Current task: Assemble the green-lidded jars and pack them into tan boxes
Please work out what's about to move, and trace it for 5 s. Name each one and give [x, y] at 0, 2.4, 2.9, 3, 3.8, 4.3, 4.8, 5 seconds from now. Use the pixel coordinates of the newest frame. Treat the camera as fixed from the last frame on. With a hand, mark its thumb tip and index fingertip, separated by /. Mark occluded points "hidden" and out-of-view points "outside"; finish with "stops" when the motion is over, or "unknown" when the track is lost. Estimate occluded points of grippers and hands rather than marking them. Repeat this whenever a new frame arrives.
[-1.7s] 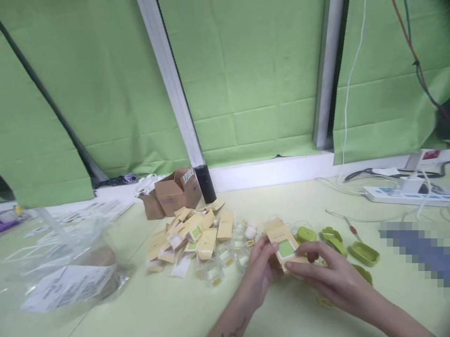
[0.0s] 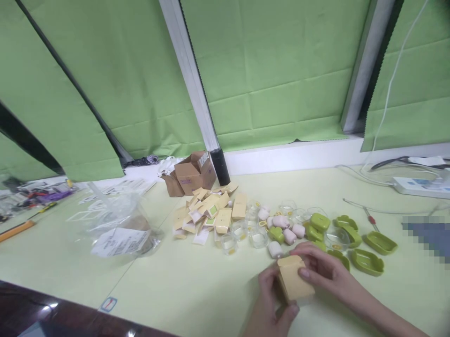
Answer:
tan box with green label: [295, 279] [307, 185] stops
green square lid: hidden [317, 252] [335, 257] [335, 256] [304, 241] [314, 236] [317, 240] [315, 241]
yellow loop handle: [329, 276] [329, 276] [331, 259] [331, 256] [333, 227] [325, 236] hidden hidden
left hand: [297, 309]/[282, 269] [282, 283]/[286, 267] [325, 265]/[354, 249] [334, 262]/[364, 256] [296, 226]/[311, 234] [308, 236]/[311, 227] [313, 238]/[324, 239] [313, 238]/[323, 239]
right hand: [301, 269]/[291, 258] [314, 202]/[309, 203] [344, 283]/[333, 293] [347, 282]/[342, 298] [334, 228]/[328, 227] [324, 235]/[322, 232] [325, 240]/[325, 245] [321, 242]/[318, 246]

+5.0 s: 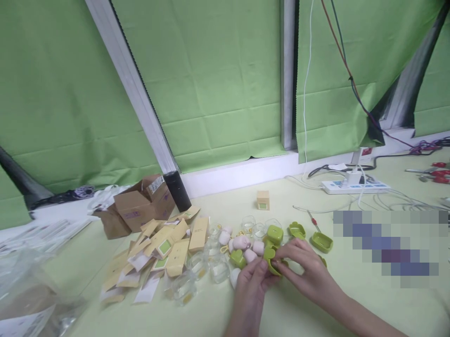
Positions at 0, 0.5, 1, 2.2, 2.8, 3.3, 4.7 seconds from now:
green square lid: [273, 261] [276, 262] [273, 266] [229, 245] [222, 303] [238, 256] [258, 276]
pale pink cylinder: hidden hidden hidden [266, 271] [265, 261] [264, 253] [255, 272]
green square lid: hidden hidden hidden hidden hidden [256, 300] outside
left hand: [267, 260]/[276, 258] [274, 270]/[275, 261] [276, 270]/[266, 271] [232, 251]/[225, 227] [207, 308]/[221, 286] [226, 245]/[241, 244] unknown
right hand: [276, 262]/[274, 267] [280, 260]/[275, 266] [279, 260]/[271, 249] [282, 251]/[277, 250] [238, 287]/[229, 290] [259, 262]/[254, 250] [272, 293]/[263, 266]

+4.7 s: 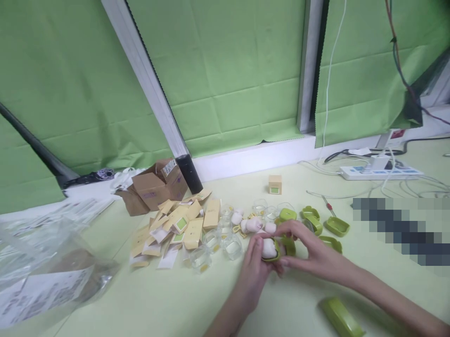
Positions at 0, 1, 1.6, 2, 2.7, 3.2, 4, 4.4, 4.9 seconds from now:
green square lid: [271, 252] [263, 246] [263, 247] [273, 258] [275, 257] [284, 258] [287, 255] [275, 254] [272, 254]
pale pink cylinder: [269, 248] [258, 241] [262, 245] [275, 256] [275, 255] [285, 257] [287, 252] [275, 252] [270, 260]
right hand: [286, 267]/[277, 243] outside/[333, 289] [294, 255]/[282, 243] [292, 265]/[287, 261] [292, 265]/[288, 262] [287, 265]/[281, 254] [285, 267]/[279, 243] [292, 263]/[282, 244] [289, 267]/[279, 261]

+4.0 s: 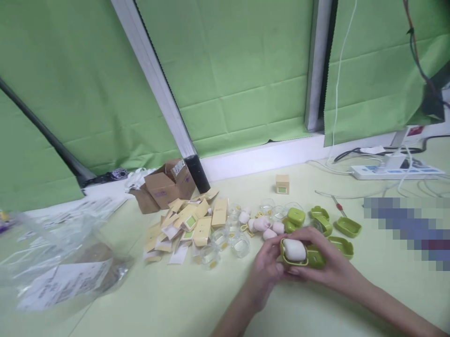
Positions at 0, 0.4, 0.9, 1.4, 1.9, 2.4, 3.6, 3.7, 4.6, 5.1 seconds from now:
tan box with green label: hidden hidden hidden hidden hidden hidden hidden hidden [190, 217] [234, 232]
green square lid: [294, 253] [282, 252] [279, 252] [281, 257] [284, 256] [287, 260] [294, 267] [294, 266] [294, 275] [293, 251]
yellow loop handle: hidden hidden hidden hidden hidden hidden [296, 258] [296, 259] [293, 269] [298, 244]
pale pink cylinder: [295, 250] [282, 250] [277, 257] [278, 263] [286, 256] [289, 260] hidden hidden hidden hidden
clear square jar: [210, 256] [210, 256] [210, 256] [210, 256] [210, 256] [210, 256] [281, 276] [291, 279] [285, 265] [282, 258]
left hand: [287, 268]/[287, 239] [293, 265]/[281, 241] [286, 251]/[280, 243] [291, 262]/[280, 246] [301, 268]/[284, 247] [305, 278]/[285, 250] [296, 292]/[283, 251] [295, 294]/[287, 258] [210, 229]/[205, 223] [229, 237]/[222, 213]
right hand: [293, 265]/[286, 241] [299, 261]/[289, 242] [296, 265]/[286, 259] [301, 267]/[294, 272] [300, 258]/[289, 246] [304, 271]/[286, 243] [296, 281]/[278, 251] [298, 287]/[278, 258] [301, 298]/[276, 265] [291, 264]/[280, 235]

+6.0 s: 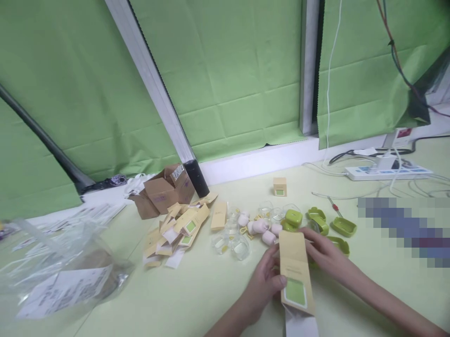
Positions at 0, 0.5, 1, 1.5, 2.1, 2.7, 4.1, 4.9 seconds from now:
tan box with green label: [295, 279] [266, 249] [272, 250] [275, 253] [293, 271] [290, 277] [290, 281] [291, 189]
left hand: [290, 283]/[282, 244] [262, 252]/[260, 235] [267, 255]/[263, 242] [268, 257]/[264, 242] [285, 301]/[282, 270] [293, 303]/[274, 261] [295, 307]/[281, 271] [240, 264]/[233, 243]
right hand: [295, 240]/[289, 241] [297, 305]/[280, 289] [291, 284]/[279, 278] [291, 280]/[291, 286] [298, 274]/[290, 262] [286, 260]/[281, 256] [287, 276]/[279, 262] [287, 190]/[284, 183]

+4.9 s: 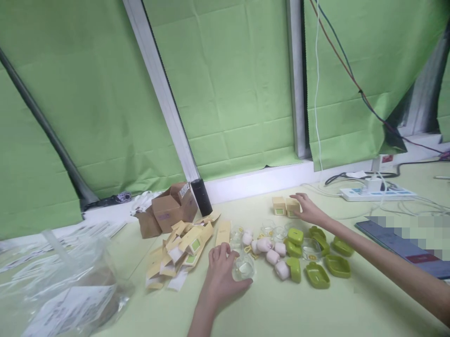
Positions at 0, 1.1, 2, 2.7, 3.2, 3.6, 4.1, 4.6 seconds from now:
clear square jar: [243, 269] [265, 285] [267, 287] [267, 287] [267, 287] hidden hidden hidden
green square lid: [316, 275] [293, 306] [297, 308] [297, 308] [279, 246] [270, 258] [286, 259] [288, 261]
yellow loop handle: hidden hidden hidden [293, 241] [300, 236] [294, 264] hidden hidden
left hand: [248, 283]/[240, 262] [265, 265]/[260, 260] [256, 258]/[259, 260] [298, 284]/[287, 253] [287, 255]/[278, 244] [282, 258]/[274, 253] [285, 258]/[292, 250] [287, 263]/[291, 256]
right hand: [289, 209]/[286, 202] [310, 323]/[294, 301] [290, 268]/[289, 274] [299, 251]/[293, 248] [303, 235]/[299, 236] [293, 265]/[290, 264] [294, 262]/[292, 264] [296, 262]/[290, 262]

